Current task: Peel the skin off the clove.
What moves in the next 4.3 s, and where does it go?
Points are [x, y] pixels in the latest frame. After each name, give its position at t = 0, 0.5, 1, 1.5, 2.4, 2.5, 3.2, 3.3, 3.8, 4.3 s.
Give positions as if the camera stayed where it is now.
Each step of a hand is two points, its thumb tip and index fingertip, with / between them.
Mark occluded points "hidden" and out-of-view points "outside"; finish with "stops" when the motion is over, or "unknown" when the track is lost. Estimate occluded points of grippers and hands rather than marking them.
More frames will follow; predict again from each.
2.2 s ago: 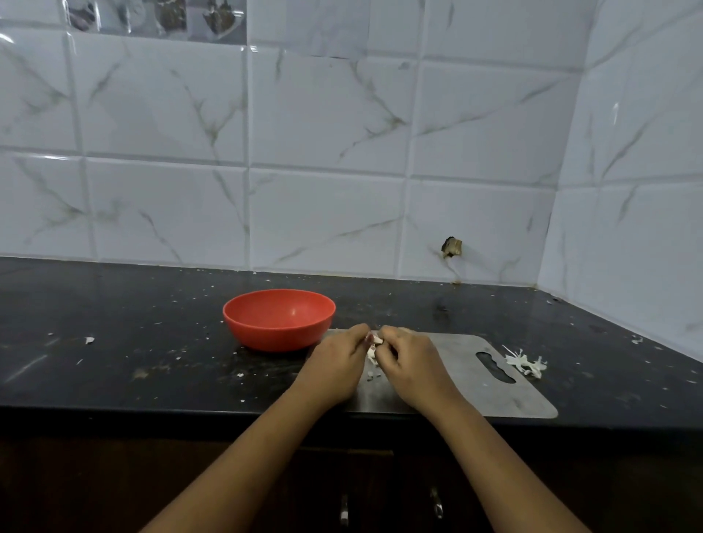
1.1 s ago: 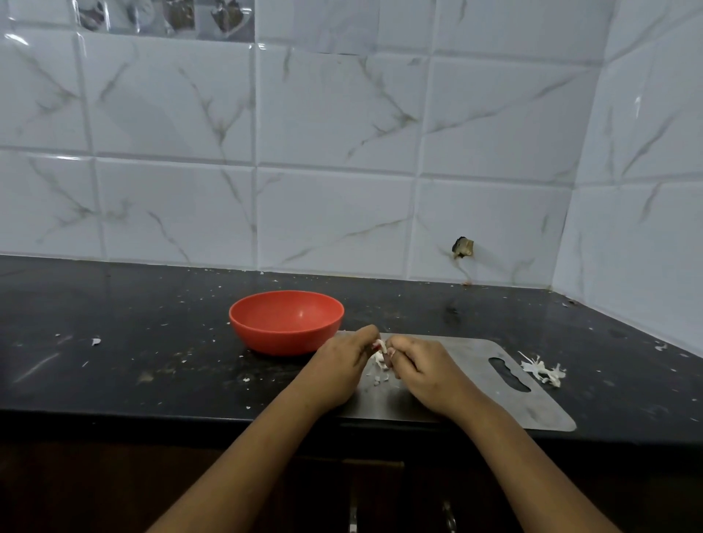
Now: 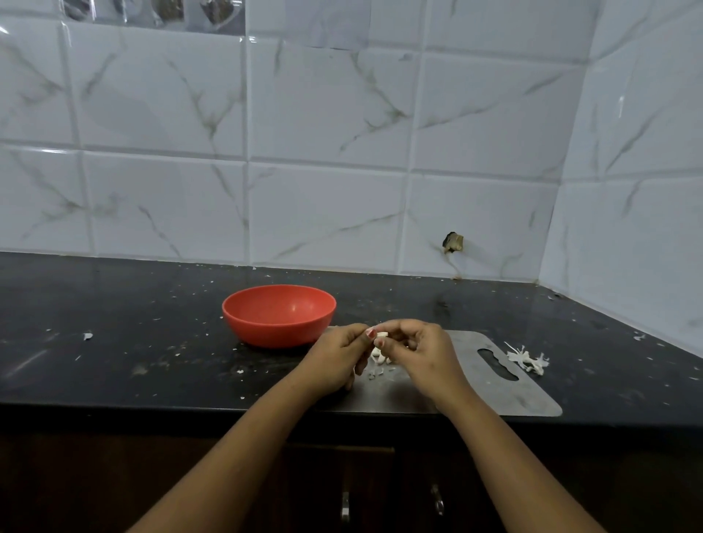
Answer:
garlic clove: [380, 336] [395, 341] hidden hidden hidden [378, 366] [387, 355] [385, 351] hidden hidden
left hand: [373, 327]/[370, 352] [382, 339]/[392, 351] [357, 355]/[373, 362] [362, 358]/[378, 361] [369, 368]/[380, 361] [372, 369]/[381, 366] [383, 338]/[380, 342] [382, 338]/[375, 338] [381, 332]/[381, 332] [374, 327]/[376, 325]
right hand: [374, 340]/[367, 332] [405, 314]/[403, 318] [391, 360]/[397, 369] [385, 365]/[397, 373] [381, 362]/[364, 358] [382, 361]/[379, 370] [385, 339]/[382, 352] [383, 338]/[381, 352] [393, 335]/[375, 337] [387, 335]/[378, 333]

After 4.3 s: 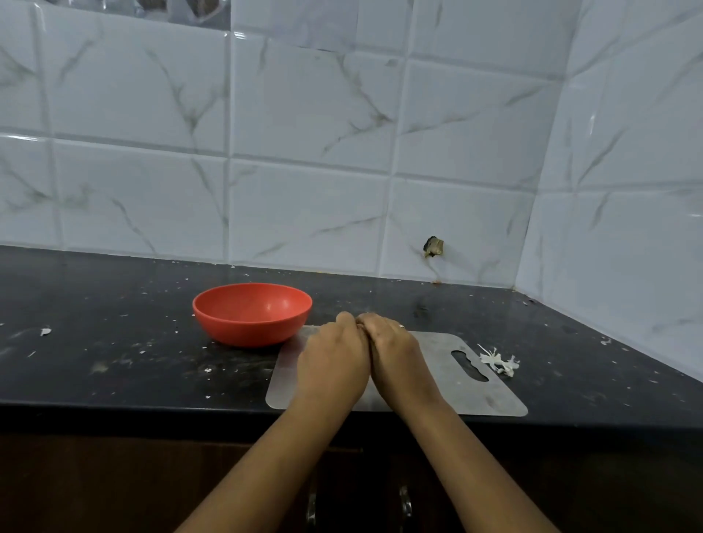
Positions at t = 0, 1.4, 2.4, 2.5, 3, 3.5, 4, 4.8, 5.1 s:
left hand: [347, 326]/[350, 324] [354, 341]/[358, 328] [353, 339]/[363, 327] [354, 339]/[363, 329] [355, 341]/[365, 331] [355, 340]/[365, 331] [358, 344]/[367, 336] [356, 338]/[367, 334] [354, 339]/[354, 346]
right hand: [361, 335]/[352, 332] [372, 345]/[352, 338] [364, 340]/[355, 357] [363, 339]/[353, 359] [367, 342]/[356, 363] [371, 339]/[365, 363] [372, 348]/[383, 367] [363, 341]/[354, 331] [361, 347]/[356, 354]

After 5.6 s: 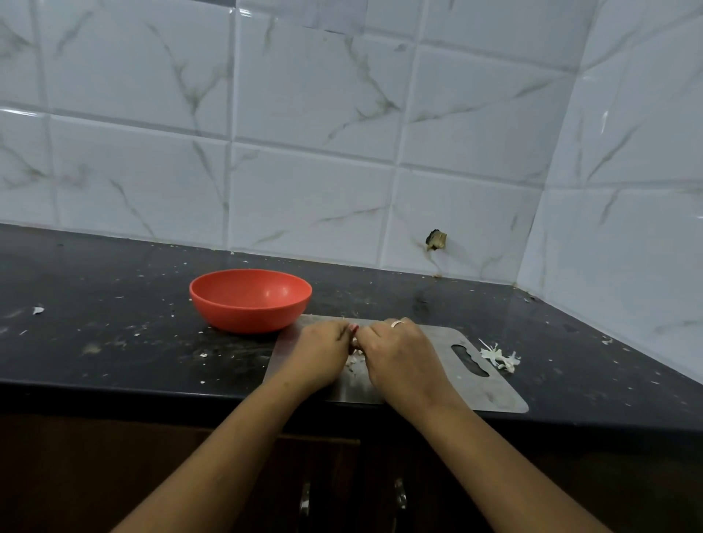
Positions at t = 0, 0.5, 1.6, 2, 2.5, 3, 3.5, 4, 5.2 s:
garlic clove: [356, 336] [360, 335] [356, 343] [359, 335] [365, 324] [350, 322] [343, 319] [358, 326] [365, 330]
left hand: [353, 320]/[354, 345] [356, 323]/[349, 347] [354, 325]/[345, 349] [357, 318]/[357, 344] [360, 316]/[370, 329] [342, 316]/[356, 318] [338, 316]/[346, 316] [354, 320]/[359, 319] [362, 335]/[369, 327]
right hand: [371, 339]/[364, 354] [367, 346]/[359, 358] [354, 345]/[366, 366] [363, 335]/[370, 359] [369, 323]/[359, 343] [376, 329]/[367, 350] [393, 329]/[383, 352] [359, 332]/[351, 339] [370, 332]/[356, 342]

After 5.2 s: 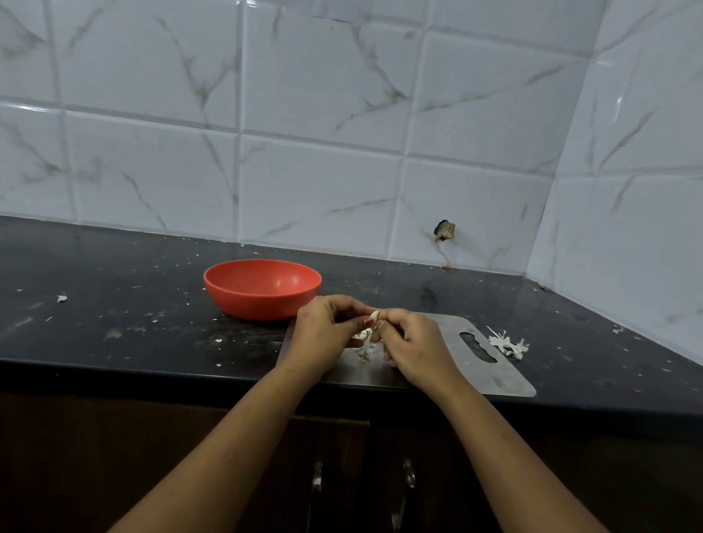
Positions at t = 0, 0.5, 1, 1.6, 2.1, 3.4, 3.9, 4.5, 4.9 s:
left hand: [372, 321]/[378, 313] [371, 316]/[373, 318] [373, 314]/[375, 314] [368, 316]/[363, 323] [362, 317]/[366, 324] [365, 302]/[367, 318] [361, 306]/[364, 325] [366, 314]/[371, 311] [357, 306]/[360, 309]
right hand: [379, 319]/[366, 327] [374, 320]/[360, 323] [376, 316]/[364, 321] [370, 324]/[363, 334] [380, 306]/[374, 328] [377, 321]/[368, 324] [375, 330]/[366, 332] [385, 319]/[377, 319] [404, 317]/[398, 316]

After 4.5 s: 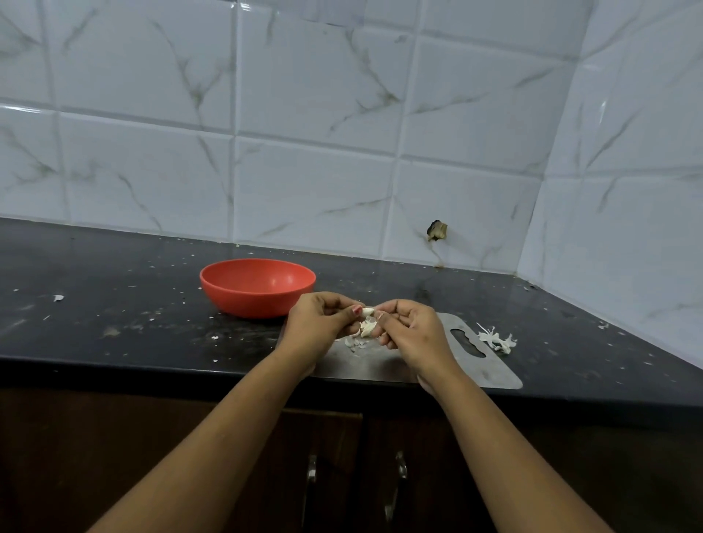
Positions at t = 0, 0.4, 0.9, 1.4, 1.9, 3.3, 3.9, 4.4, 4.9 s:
left hand: [359, 311]/[364, 308] [350, 303]/[353, 306] [359, 312]/[358, 312] [365, 318]/[365, 316] stops
right hand: [377, 316]/[370, 316] [396, 314]/[390, 312] [363, 317]/[357, 311] [373, 318]/[361, 326] [374, 321]/[363, 332] [374, 316]/[371, 313] [369, 318]/[362, 318] [369, 320]/[364, 326] [374, 311]/[362, 319]

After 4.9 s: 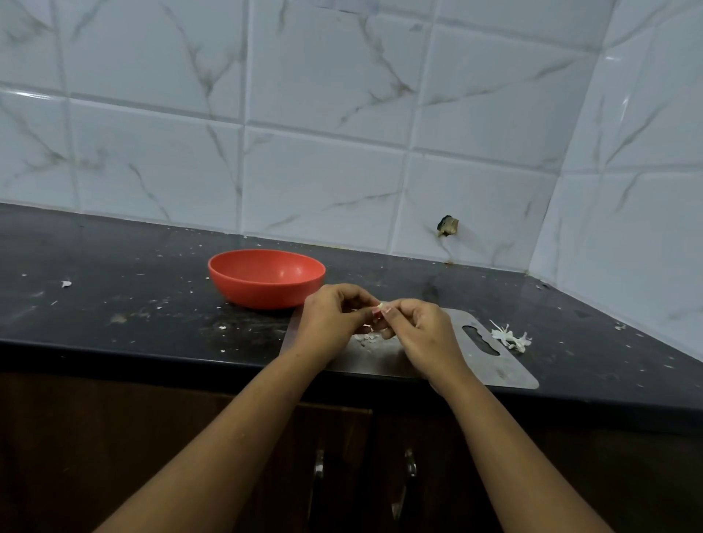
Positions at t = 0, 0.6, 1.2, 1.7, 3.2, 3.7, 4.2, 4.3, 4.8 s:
left hand: [375, 311]/[378, 306] [380, 314]/[381, 308] [382, 316]/[381, 310] [376, 315]/[378, 308] [371, 314]/[374, 308] [371, 317]/[374, 308] [367, 311]/[376, 305] [368, 303]/[376, 304] [375, 298]/[366, 319]
right hand: [385, 304]/[372, 312] [389, 309]/[375, 314] [390, 310]/[378, 318] [382, 318]/[376, 313] [377, 315]/[372, 315] [385, 317]/[369, 319] [375, 315]/[364, 318] [377, 313]/[365, 315] [374, 307]/[366, 323]

